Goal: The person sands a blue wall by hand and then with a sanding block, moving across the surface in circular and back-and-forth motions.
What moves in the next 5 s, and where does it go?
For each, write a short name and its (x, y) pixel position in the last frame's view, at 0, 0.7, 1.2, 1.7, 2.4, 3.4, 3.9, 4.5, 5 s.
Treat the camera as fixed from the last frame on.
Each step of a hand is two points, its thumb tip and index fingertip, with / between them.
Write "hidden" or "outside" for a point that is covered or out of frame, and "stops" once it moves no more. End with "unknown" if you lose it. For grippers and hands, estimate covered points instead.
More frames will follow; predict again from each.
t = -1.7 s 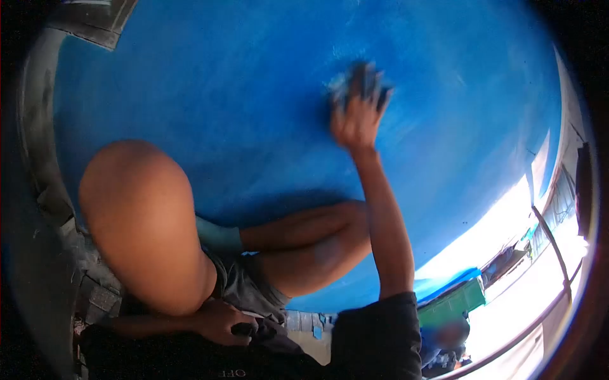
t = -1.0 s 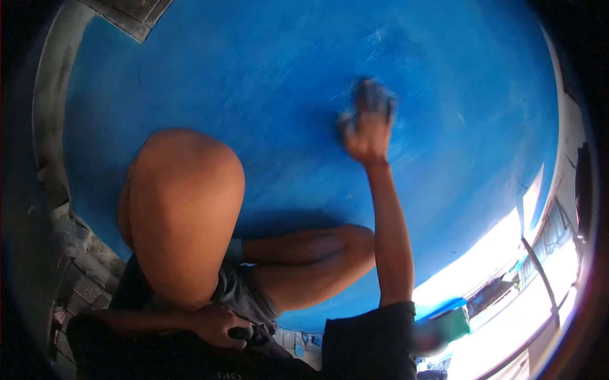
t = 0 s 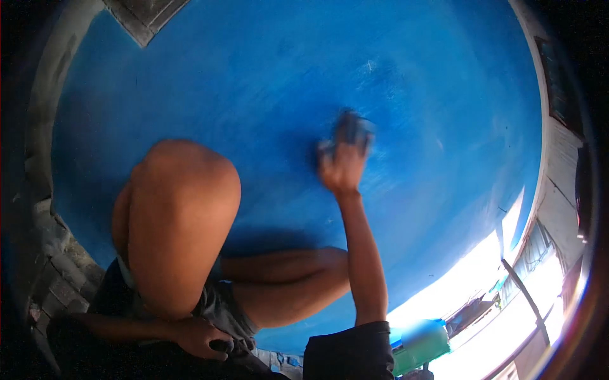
blue-stained sanding pad: (355, 129) (375, 117) (336, 125) (346, 123) (342, 158) (394, 222) (381, 212) (379, 212) (371, 212)
left hand: (225, 358)/(236, 340) (216, 366)/(224, 345) (215, 366)/(219, 353) (214, 359)/(223, 340) (206, 364)/(211, 348) (201, 362)/(212, 352) (200, 362)/(214, 350) (203, 359)/(213, 348) (209, 358)/(219, 347)
right hand: (322, 142)/(344, 118) (336, 121)/(357, 100) (314, 146)/(320, 117) (319, 146)/(332, 116) (332, 173)/(352, 152) (395, 213)/(410, 209) (376, 212)/(388, 209) (379, 212)/(392, 206) (367, 212)/(383, 203)

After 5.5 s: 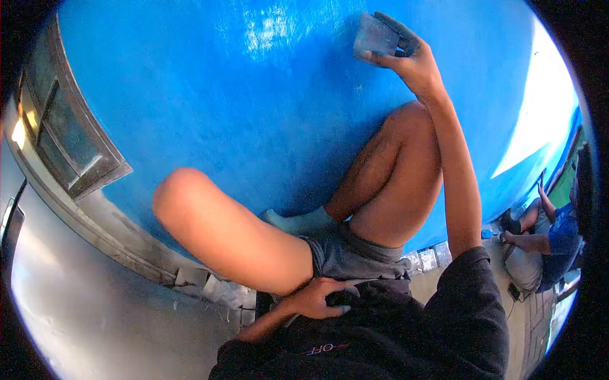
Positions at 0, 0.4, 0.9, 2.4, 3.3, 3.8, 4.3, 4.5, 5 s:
blue-stained sanding pad: (376, 39) (387, 26) (379, 31) (373, 45) (360, 44) (362, 45) (364, 45) (364, 46) (382, 40)
left hand: (346, 309)/(356, 293) (339, 318)/(350, 300) (338, 316)/(352, 295) (339, 315)/(350, 296) (344, 312)/(353, 293) (349, 310)/(356, 293) (347, 310)/(356, 293) (346, 312)/(354, 296) (296, 334)/(306, 307)
right hand: (367, 54)/(374, 19) (386, 41)/(402, 9) (383, 21)/(385, 56) (372, 34)/(387, 60) (360, 26)/(383, 57) (362, 23)/(383, 54) (367, 22)/(384, 55) (367, 23)/(384, 54) (382, 9)/(379, 52)

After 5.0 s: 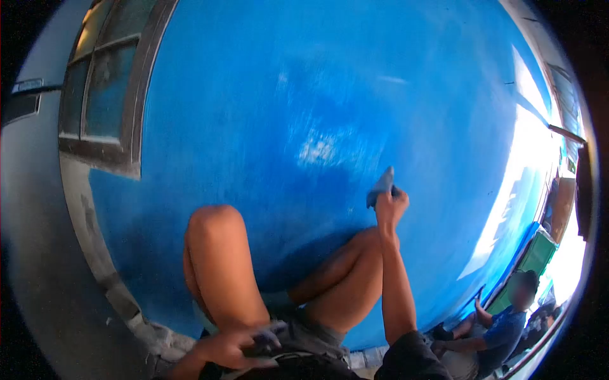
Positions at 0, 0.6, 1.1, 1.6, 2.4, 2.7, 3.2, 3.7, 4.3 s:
blue-stained sanding pad: (382, 187) (336, 217) (303, 293) (294, 297) (298, 310) (299, 310) (294, 312) (297, 306) (346, 185)
left hand: (273, 368)/(281, 350) (266, 356)/(275, 320) (318, 313)/(310, 297) (288, 296)/(289, 297) (295, 305)/(295, 310) (291, 304)/(290, 311) (278, 295)/(284, 305) (279, 297)/(285, 299) (300, 307)/(300, 311)
right hand: (391, 170)/(376, 193) (352, 201)/(344, 228) (313, 277)/(316, 293) (309, 307)/(314, 289) (297, 326)/(302, 301) (296, 328)/(299, 301) (299, 325)/(295, 301) (298, 321)/(294, 299) (336, 193)/(349, 163)

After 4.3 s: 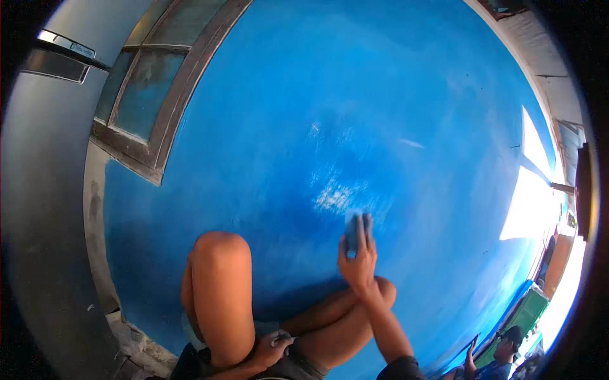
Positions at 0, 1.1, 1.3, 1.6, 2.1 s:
blue-stained sanding pad: (356, 233) (352, 166) stops
left hand: (292, 338)/(291, 342) (316, 354)/(314, 350) (316, 360)/(312, 358) (319, 360)/(318, 357) (315, 363)/(314, 358)
right hand: (345, 239)/(362, 214) (346, 177)/(350, 158) (344, 179)/(351, 160) stops

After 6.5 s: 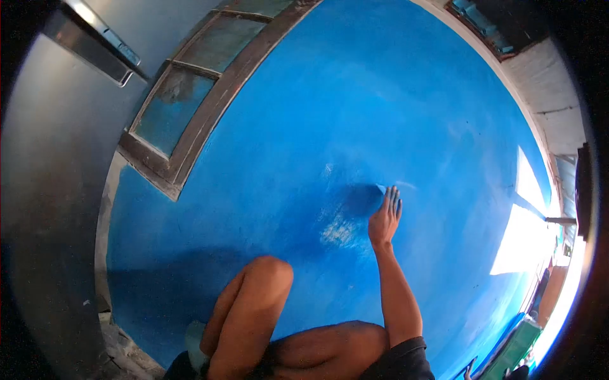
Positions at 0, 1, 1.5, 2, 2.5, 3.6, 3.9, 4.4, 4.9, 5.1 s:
blue-stained sanding pad: hidden (381, 211) (381, 211) (381, 211) (381, 211) hidden hidden (403, 209) (366, 209) (362, 213)

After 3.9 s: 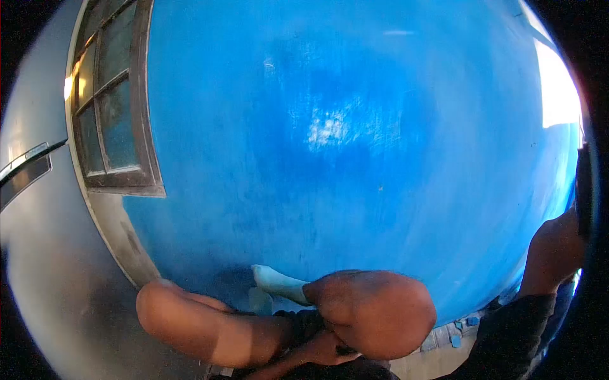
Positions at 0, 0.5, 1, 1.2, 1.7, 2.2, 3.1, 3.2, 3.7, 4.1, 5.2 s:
blue-stained sanding pad: hidden (385, 60) (345, 84) (341, 92) (355, 88) (373, 84) (346, 118) (363, 99) (356, 96) (364, 87) (312, 119)
left hand: (357, 354)/(363, 344) (364, 351)/(366, 341) (370, 339)/(374, 335) (367, 335)/(368, 332) (366, 338)/(367, 332) (367, 336)/(368, 331) (367, 342)/(366, 335) (365, 345)/(366, 336) (367, 340)/(368, 334) (367, 343)/(368, 335) (365, 345)/(368, 338)

